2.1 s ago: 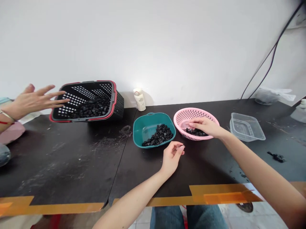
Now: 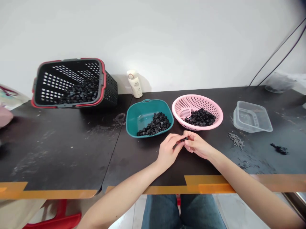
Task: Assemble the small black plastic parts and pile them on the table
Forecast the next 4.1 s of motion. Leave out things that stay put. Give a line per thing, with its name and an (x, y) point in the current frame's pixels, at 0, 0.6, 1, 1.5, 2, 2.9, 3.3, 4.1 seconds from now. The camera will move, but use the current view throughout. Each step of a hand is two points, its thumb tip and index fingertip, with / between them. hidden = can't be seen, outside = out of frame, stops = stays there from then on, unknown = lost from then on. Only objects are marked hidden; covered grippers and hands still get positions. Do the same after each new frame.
right hand: (184, 142)/(187, 141) (184, 138)/(180, 135) (183, 138)/(181, 135) (183, 139)/(181, 135) (184, 141)/(182, 136) (184, 139)/(179, 135) (185, 140)/(183, 136) (185, 141)/(185, 137)

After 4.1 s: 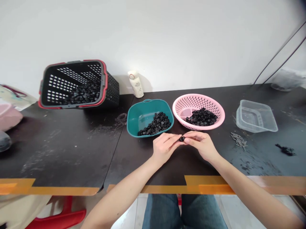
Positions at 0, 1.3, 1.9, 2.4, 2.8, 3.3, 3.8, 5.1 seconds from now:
small black plastic part: (182, 139) (183, 141) (150, 143) (129, 144) stops
left hand: (183, 143)/(182, 136) (182, 144)/(185, 138) (183, 143)/(185, 135) (131, 149)/(130, 147) (129, 121)/(129, 117) (151, 127)/(151, 127) (189, 148)/(184, 141) (184, 143)/(183, 138)
right hand: (185, 141)/(185, 137) (186, 141)/(188, 140) (185, 138)/(186, 136) (178, 145)/(178, 143) (179, 145)/(178, 144) (180, 146)/(177, 147) (210, 109)/(209, 107) (199, 132)/(194, 129)

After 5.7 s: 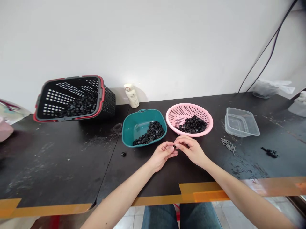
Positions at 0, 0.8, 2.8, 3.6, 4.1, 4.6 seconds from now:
small black plastic part: (175, 147) (173, 144) (174, 147) (166, 142) stops
left hand: (174, 148)/(174, 146) (171, 145)/(173, 144) (173, 147)/(175, 145) (169, 147)/(167, 141) (169, 147)/(167, 144) (169, 147)/(168, 144)
right hand: (177, 145)/(175, 146) (182, 124)/(180, 122) (178, 125)/(176, 126) (172, 139)/(172, 139) (171, 142)/(171, 142) (172, 142)/(172, 142)

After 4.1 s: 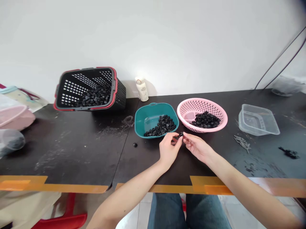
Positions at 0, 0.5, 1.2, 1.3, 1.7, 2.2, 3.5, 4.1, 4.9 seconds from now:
left hand: (181, 139)/(179, 136) (181, 139)/(180, 137) (182, 140)/(182, 136) (183, 140)/(182, 137) (183, 140)/(183, 136) (183, 140)/(183, 137) (183, 141)/(183, 135) (184, 142)/(185, 136) (186, 145)/(186, 134)
right hand: (184, 134)/(184, 134) (184, 135)/(184, 134) (185, 135)/(185, 135) (185, 135)/(185, 135) (185, 135)/(185, 135) (185, 136)/(185, 136) (186, 139)/(185, 137) (184, 140)/(186, 139) (187, 140)/(196, 140)

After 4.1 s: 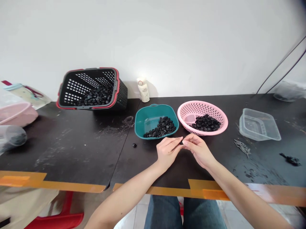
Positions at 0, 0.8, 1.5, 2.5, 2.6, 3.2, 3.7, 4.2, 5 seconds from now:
small black plastic part: (182, 142) (181, 141) (182, 142) (137, 150) stops
left hand: (183, 145)/(184, 138) (185, 147)/(186, 137) (186, 147)/(185, 139) (137, 126)/(139, 120) (145, 129)/(147, 126) (152, 129)/(153, 128) (198, 150)/(193, 156) (189, 147)/(189, 143) (186, 145)/(187, 144)
right hand: (184, 142)/(186, 141) (187, 142)/(196, 143) (186, 142)/(188, 141) (178, 148)/(177, 146) (179, 147)/(178, 145) (183, 144)/(181, 144) (237, 141)/(237, 141) (227, 137)/(225, 139) (189, 143)/(195, 144)

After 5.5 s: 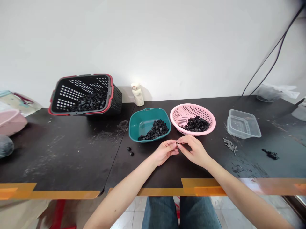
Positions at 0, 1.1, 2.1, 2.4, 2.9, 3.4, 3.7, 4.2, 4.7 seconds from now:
right hand: (182, 145)/(180, 144) (182, 128)/(185, 127) (175, 142)/(175, 141) (177, 143)/(176, 140) (180, 139)/(178, 137) (180, 140)/(180, 138) (180, 140)/(181, 138) (179, 141)/(180, 141) (179, 143)/(177, 140)

